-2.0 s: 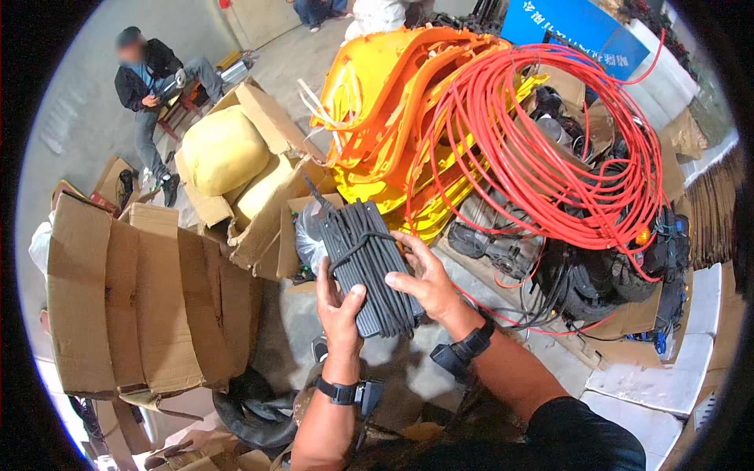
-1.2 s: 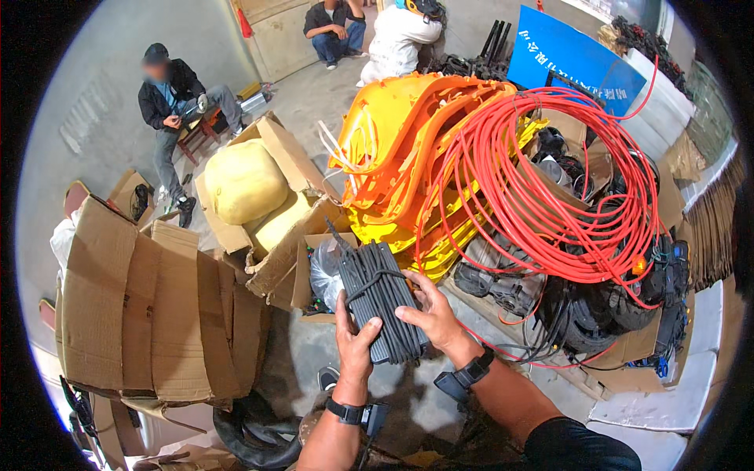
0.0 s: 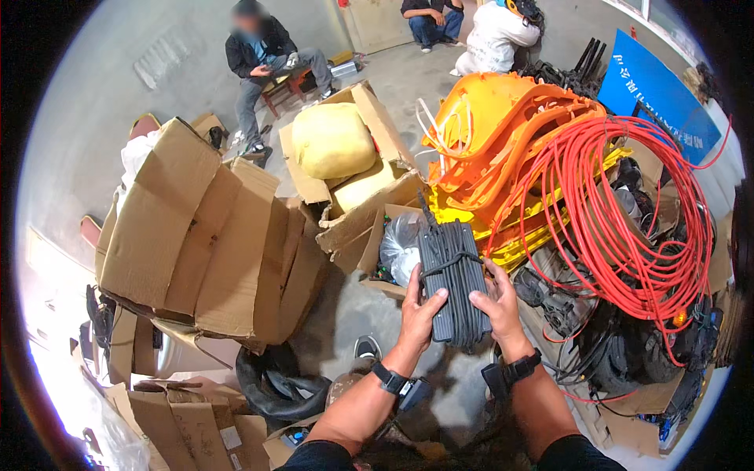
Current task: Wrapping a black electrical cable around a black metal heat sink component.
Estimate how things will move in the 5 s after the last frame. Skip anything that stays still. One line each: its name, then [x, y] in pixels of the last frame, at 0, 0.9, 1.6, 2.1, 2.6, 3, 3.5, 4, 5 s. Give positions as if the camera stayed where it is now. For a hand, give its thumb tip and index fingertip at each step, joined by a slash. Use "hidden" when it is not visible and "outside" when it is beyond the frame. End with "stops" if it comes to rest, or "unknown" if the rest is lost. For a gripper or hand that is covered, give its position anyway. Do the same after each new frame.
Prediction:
black finned power unit with wrapped cable: [454, 284] [450, 285] [453, 281] [450, 280] [451, 285] [446, 279] [444, 292] [436, 292] [433, 293]
left hand: [445, 292]/[420, 267] [437, 289]/[419, 268] [441, 287]/[417, 261] [441, 290]/[417, 265] [439, 293]/[417, 270] [437, 289]/[412, 263] [420, 283]/[411, 266] [397, 279]/[414, 268] [394, 280]/[416, 269]
right hand: [473, 295]/[485, 259] [470, 299]/[477, 264] [477, 301]/[479, 258] [474, 297]/[476, 258] [473, 298]/[478, 263] [465, 293]/[473, 253] [478, 318]/[471, 265] [482, 295]/[462, 265] [472, 297]/[460, 271]

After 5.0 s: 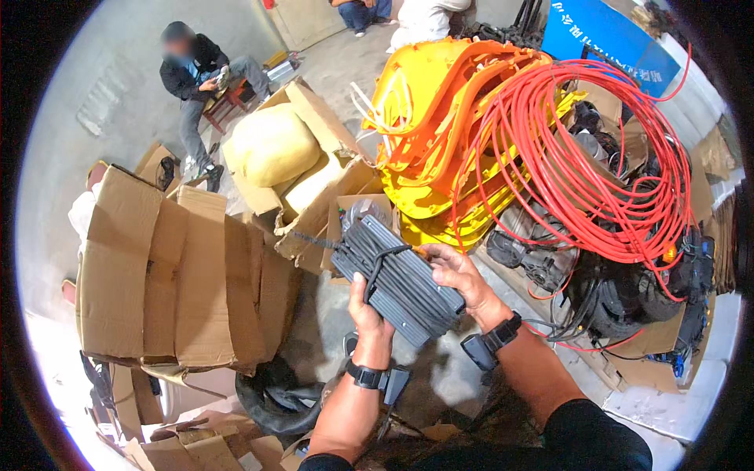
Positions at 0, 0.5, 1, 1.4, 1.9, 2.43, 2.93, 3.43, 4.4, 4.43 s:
black finned power unit with wrapped cable: [396, 279] [409, 270] [378, 275] [326, 287] [331, 296] [320, 292] [318, 287] [383, 282] [378, 294] [377, 293]
left hand: [353, 274]/[375, 257] [370, 275]/[391, 262] [345, 285]/[347, 268] [305, 282]/[306, 268] [325, 286]/[313, 276] [311, 285]/[306, 276] [309, 284]/[303, 276] [336, 296]/[346, 275] [345, 289]/[359, 273] [342, 286]/[358, 272]
right hand: [436, 275]/[420, 250] [448, 273]/[432, 241] [460, 317]/[429, 320] [435, 375]/[430, 373] [476, 403]/[476, 400] [441, 423]/[444, 423] [435, 430]/[436, 427] [440, 333]/[440, 328] [426, 294]/[423, 274] [425, 293]/[421, 272]

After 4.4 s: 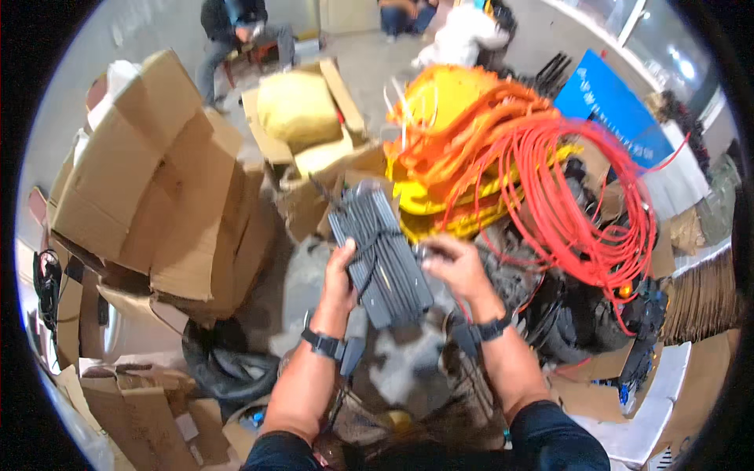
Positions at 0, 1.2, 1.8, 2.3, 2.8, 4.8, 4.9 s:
black finned power unit with wrapped cable: [379, 256] [388, 244] [355, 225] [363, 226] [390, 245] [397, 245] [397, 244]
left hand: [347, 241]/[362, 234] [352, 224]/[370, 221] [322, 222]/[331, 215] [351, 228]/[340, 221] [382, 238]/[372, 227] [364, 230]/[386, 227] [366, 229]/[388, 228]
right hand: [426, 263]/[425, 244] [436, 230]/[429, 221] [422, 254]/[422, 233] [415, 259]/[420, 248] [409, 268]/[418, 223] [426, 250]/[422, 222] [426, 249]/[422, 222]

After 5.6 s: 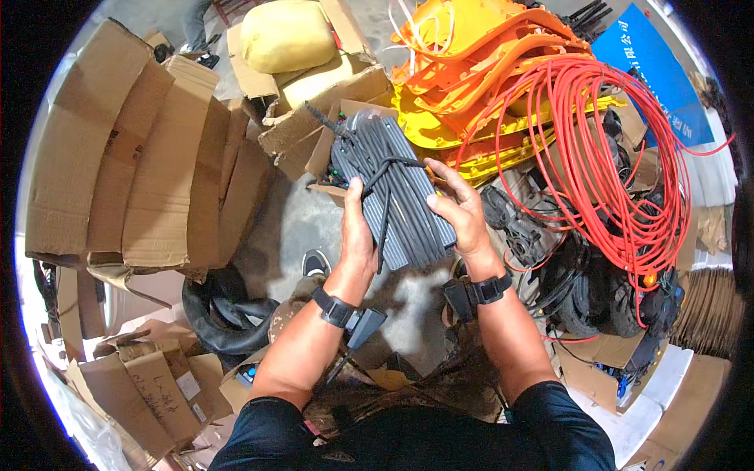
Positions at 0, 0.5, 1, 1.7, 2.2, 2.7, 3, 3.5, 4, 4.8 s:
black finned power unit with wrapped cable: [392, 191] [393, 191] [409, 182] [412, 182] [403, 176] [411, 176] [408, 176] [406, 179] stops
left hand: [354, 180]/[387, 176] [360, 184]/[383, 179] [398, 190]/[368, 168] [387, 187]/[372, 186] [376, 183]/[364, 163] [389, 190]/[360, 157] [391, 193]/[387, 171] [404, 204]/[366, 163] [411, 210]/[370, 163] [405, 204]/[366, 162]
right hand: [431, 201]/[428, 167] [433, 200]/[428, 168] [450, 184]/[443, 156] [451, 186]/[447, 161] [432, 182]/[435, 155] [444, 187]/[444, 157] [446, 188]/[445, 157] [426, 192]/[441, 156] [424, 193]/[439, 168] [420, 200]/[440, 169]

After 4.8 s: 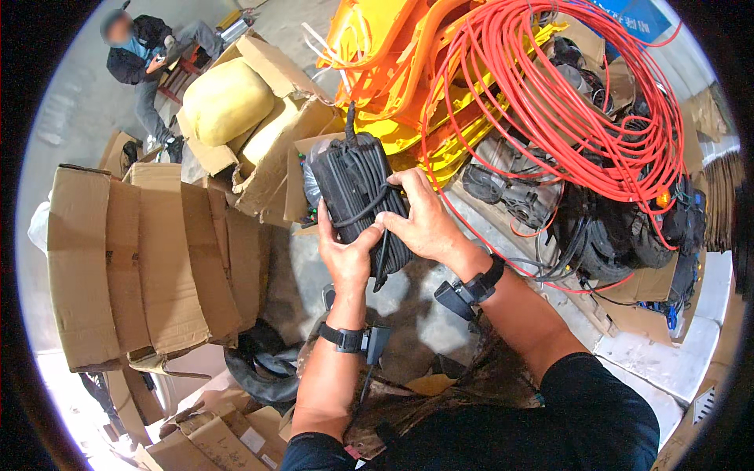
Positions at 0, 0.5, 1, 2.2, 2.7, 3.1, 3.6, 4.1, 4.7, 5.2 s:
black finned power unit with wrapped cable: [363, 203] [328, 200] [333, 200] [330, 207] [299, 211] [314, 217] [332, 217] [338, 217] [356, 222] [360, 224]
left hand: [375, 224]/[328, 198] [345, 218]/[308, 200] [357, 220]/[309, 197] [316, 216]/[318, 204] [266, 225]/[283, 199] [265, 224]/[288, 197] [283, 216]/[313, 196] [293, 214]/[321, 201] [310, 214]/[337, 201] [314, 217]/[338, 205]
right hand: [386, 216]/[394, 180] [368, 237]/[375, 211] [379, 225]/[376, 208] [368, 242]/[365, 229] [356, 285]/[356, 279] [372, 260]/[376, 255] [404, 221]/[406, 213] [412, 205]/[411, 186] [400, 212]/[388, 186] [405, 240]/[391, 209]

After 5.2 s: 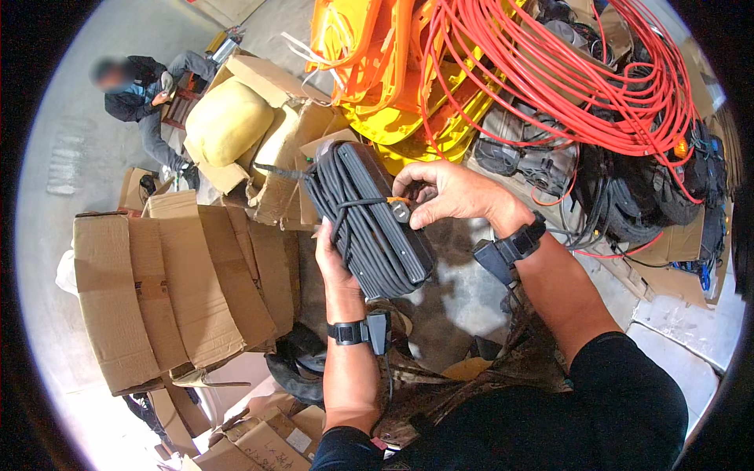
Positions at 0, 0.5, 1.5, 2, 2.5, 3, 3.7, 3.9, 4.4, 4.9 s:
black finned power unit with wrapped cable: [369, 218] [362, 215] [342, 213] [346, 208] [355, 207] [359, 209] [363, 183] [373, 170] [417, 132] [391, 167]
left hand: [324, 218]/[347, 203] [319, 216]/[343, 198] [287, 229]/[308, 198] [304, 216]/[320, 198] [327, 208]/[340, 211] [333, 208]/[346, 212] [302, 221]/[314, 203] [309, 212]/[332, 201] [336, 206]/[348, 200] [334, 223]/[363, 188]
right hand: [413, 228]/[396, 199] [402, 194]/[385, 180] [424, 146]/[420, 155] [408, 167]/[407, 146] [393, 196]/[386, 171] [394, 208]/[392, 178] [413, 176]/[400, 160] [416, 171]/[402, 158] [465, 142]/[433, 137] [435, 160]/[415, 151]

